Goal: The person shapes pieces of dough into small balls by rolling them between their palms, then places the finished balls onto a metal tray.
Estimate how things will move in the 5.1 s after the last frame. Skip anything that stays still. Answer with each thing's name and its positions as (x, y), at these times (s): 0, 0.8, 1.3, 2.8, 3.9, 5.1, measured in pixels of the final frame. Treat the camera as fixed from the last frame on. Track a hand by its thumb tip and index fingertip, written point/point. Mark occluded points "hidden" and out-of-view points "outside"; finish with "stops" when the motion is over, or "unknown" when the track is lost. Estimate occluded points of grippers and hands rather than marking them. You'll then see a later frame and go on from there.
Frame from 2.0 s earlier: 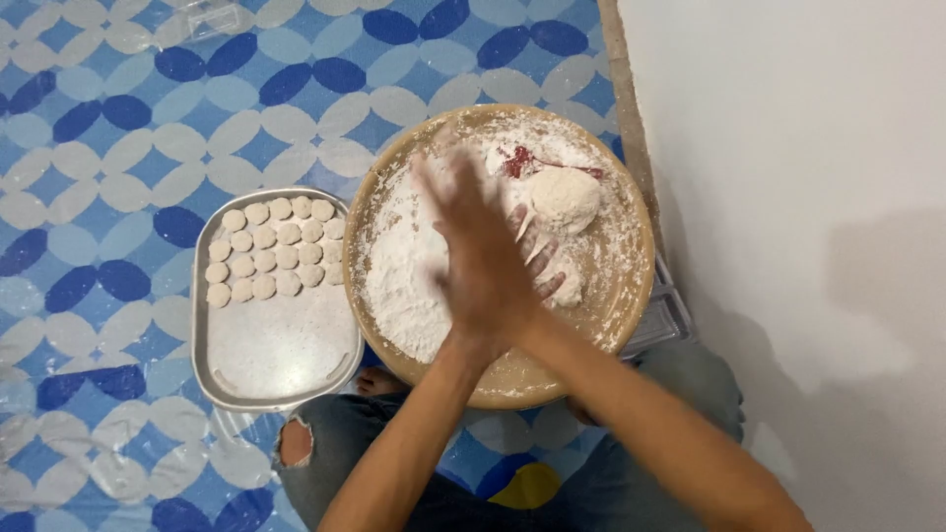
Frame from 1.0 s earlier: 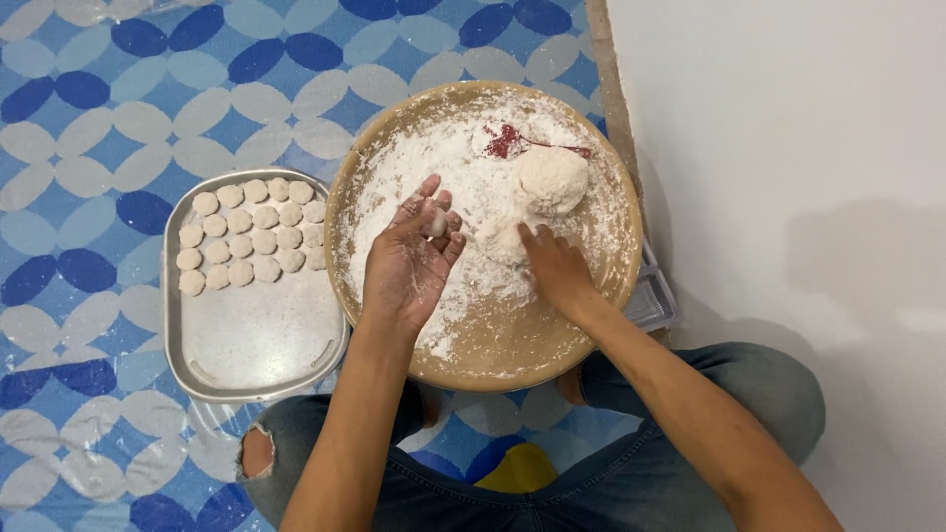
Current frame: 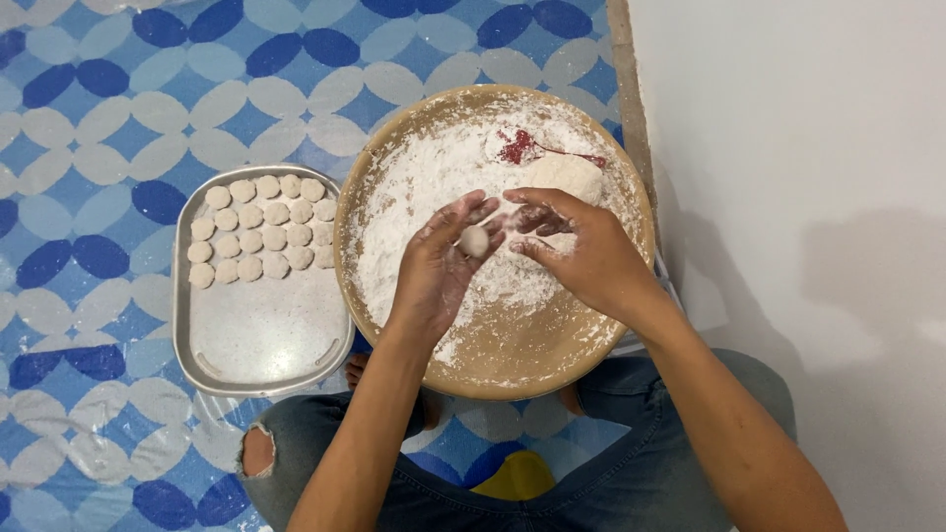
left hand: (459, 208)/(478, 196) (410, 197)/(510, 175) (353, 212)/(436, 160) (353, 218)/(455, 169) (488, 177)/(490, 149) (440, 285)/(452, 239)
right hand: (518, 252)/(506, 196) (411, 307)/(394, 191) (387, 313)/(379, 220) (429, 192)/(440, 97) (537, 152)/(544, 166) (477, 315)/(475, 276)

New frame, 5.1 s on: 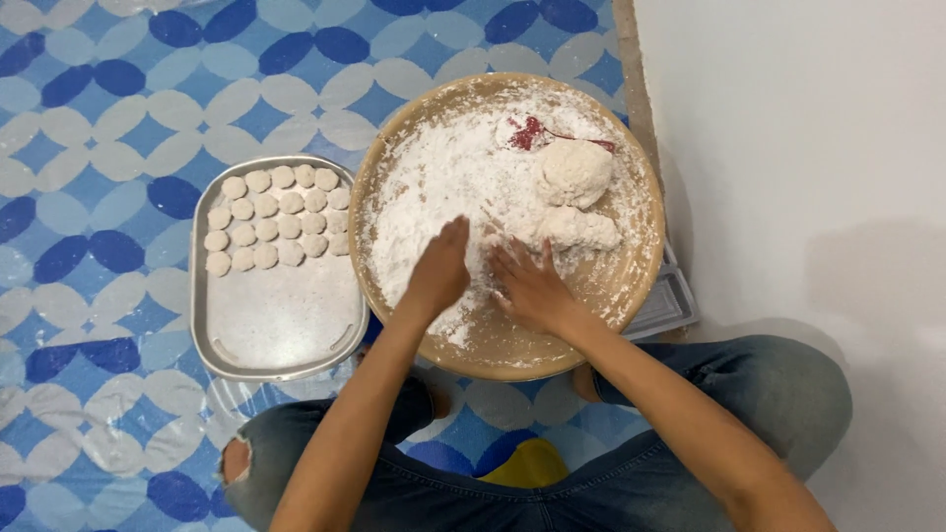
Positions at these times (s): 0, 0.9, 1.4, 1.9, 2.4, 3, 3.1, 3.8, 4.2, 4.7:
left hand: (455, 267)/(465, 223) (488, 314)/(508, 278) (454, 291)/(459, 245) (509, 279)/(501, 226) (432, 257)/(428, 218) (456, 268)/(465, 227) (445, 268)/(453, 227) (469, 273)/(477, 235) (441, 255)/(447, 220) (485, 283)/(492, 244)
right hand: (491, 297)/(488, 260) (520, 318)/(516, 318) (465, 313)/(468, 272) (527, 288)/(519, 236) (466, 241)/(490, 196) (485, 279)/(497, 235) (467, 264)/(485, 221) (497, 296)/(489, 255) (455, 272)/(466, 226) (496, 311)/(508, 274)

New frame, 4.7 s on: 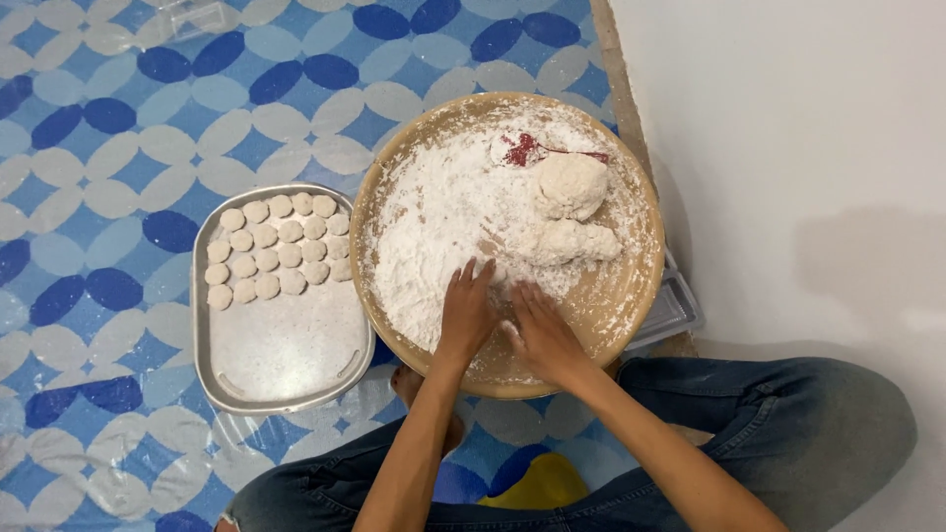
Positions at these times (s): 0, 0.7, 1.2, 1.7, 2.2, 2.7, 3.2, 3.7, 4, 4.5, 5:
small dough ball: (497, 275) (488, 267) (494, 266) (480, 270) (491, 241) (514, 232) (502, 209) (502, 217) (501, 227) (502, 219) (500, 231)
left hand: (488, 300)/(493, 261) (469, 289)/(470, 262) (492, 268)/(486, 251) (472, 271)/(450, 227) (504, 246)/(480, 199) (524, 253)/(501, 193) (506, 226)/(486, 199) (497, 230)/(481, 220) (505, 241)/(493, 219) (496, 238)/(484, 224) (496, 232)/(469, 207)
right hand: (502, 328)/(511, 290) (508, 288)/(509, 241) (511, 312)/(505, 254) (507, 285)/(494, 233) (525, 269)/(488, 225) (528, 210)/(517, 216) (515, 208)/(504, 186) (515, 211)/(517, 183) (499, 229)/(497, 202) (521, 202)/(524, 188) (503, 232)/(500, 190)

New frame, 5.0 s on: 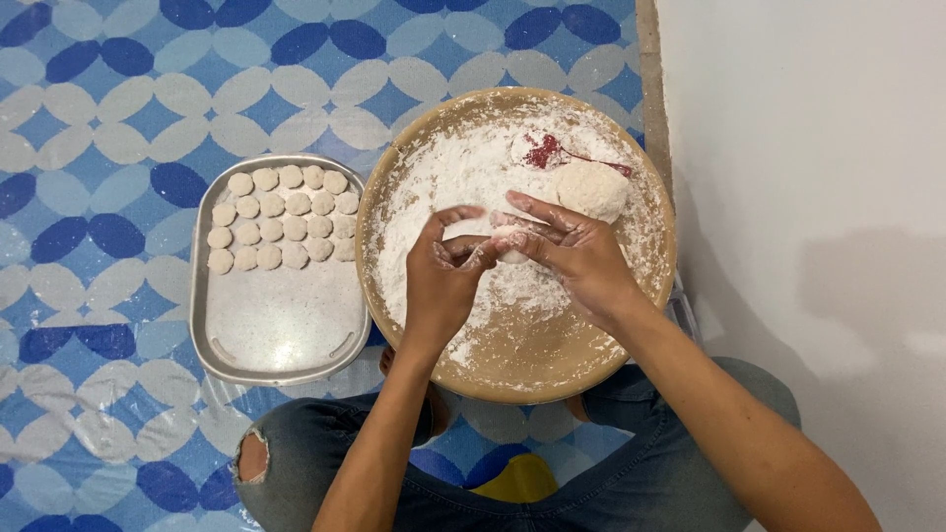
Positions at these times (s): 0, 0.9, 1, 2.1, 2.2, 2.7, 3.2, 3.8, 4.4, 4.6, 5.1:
left hand: (505, 243)/(480, 212) (512, 262)/(513, 258) (525, 266)/(522, 262) (501, 257)/(492, 225) (500, 257)/(496, 229) (502, 264)/(480, 213) (495, 249)/(485, 226) (500, 248)/(499, 238) (499, 251)/(452, 201) (500, 251)/(456, 198) (501, 253)/(472, 208)
right hand: (512, 245)/(514, 199) (522, 228)/(526, 196) (523, 230)/(522, 208) (525, 228)/(521, 203) (523, 234)/(514, 213) (512, 231)/(504, 210) (515, 240)/(508, 203) (509, 245)/(508, 200) (499, 247)/(501, 201) (514, 230)/(518, 206) (509, 240)/(510, 198)

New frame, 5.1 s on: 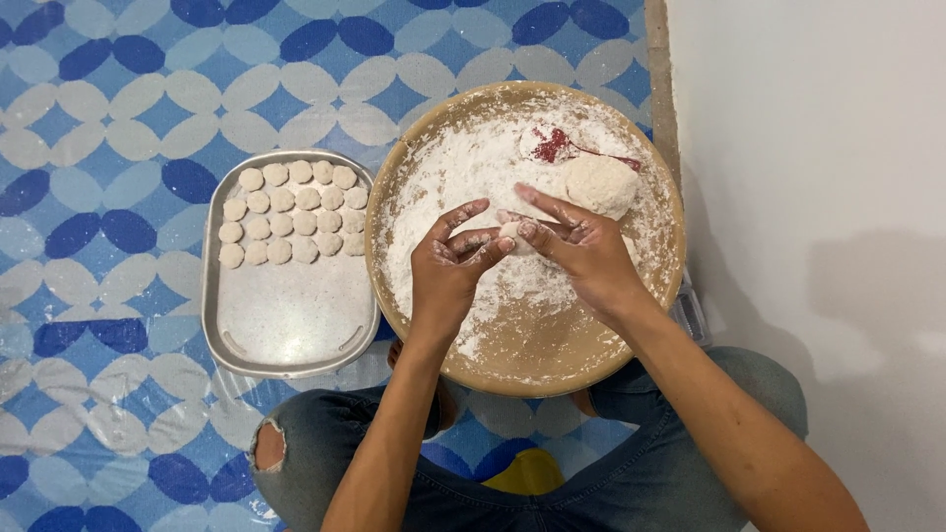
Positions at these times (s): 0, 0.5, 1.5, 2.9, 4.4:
small dough ball: (516, 236) (513, 236) (513, 236) (513, 234) (530, 202)
left hand: (511, 245)/(482, 201) (516, 253)/(492, 205) (509, 244)/(498, 223) (505, 241)/(497, 220) (487, 241)/(469, 210)
right hand: (519, 231)/(520, 190) (539, 197)/(509, 227) (535, 203)/(520, 190) (519, 251)/(512, 203) (542, 215)/(546, 188)

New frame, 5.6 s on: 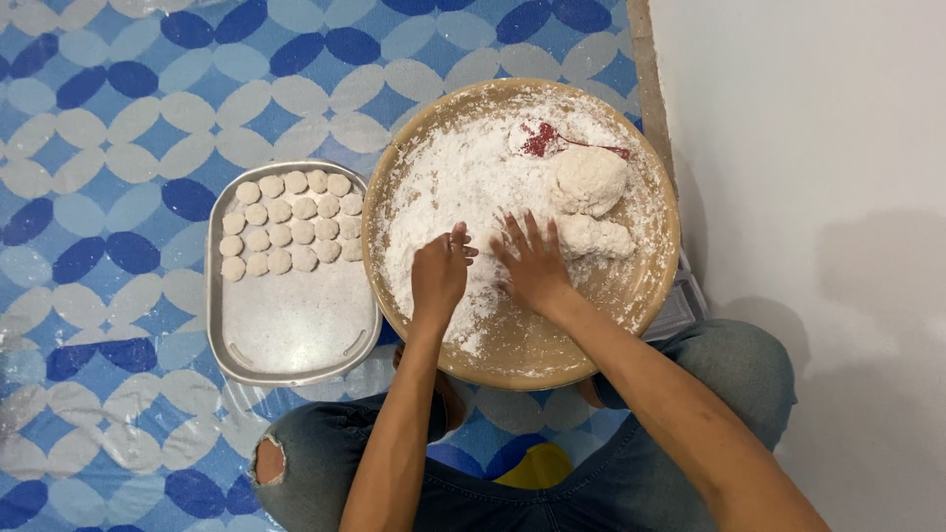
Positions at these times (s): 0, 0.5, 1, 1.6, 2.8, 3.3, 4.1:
small dough ball: hidden hidden (477, 241) hidden (489, 240) (513, 220) (509, 231)
left hand: (461, 225)/(472, 244) (486, 270)/(500, 244) (472, 253)/(461, 222) (450, 231)/(444, 218) (479, 256)/(480, 236) (514, 245)/(497, 203) (494, 211)/(496, 210)
right hand: (498, 283)/(497, 244) (516, 287)/(491, 257) (509, 274)/(491, 244) (476, 263)/(482, 224) (519, 250)/(500, 217) (516, 222)/(513, 196) (516, 218)/(498, 203)

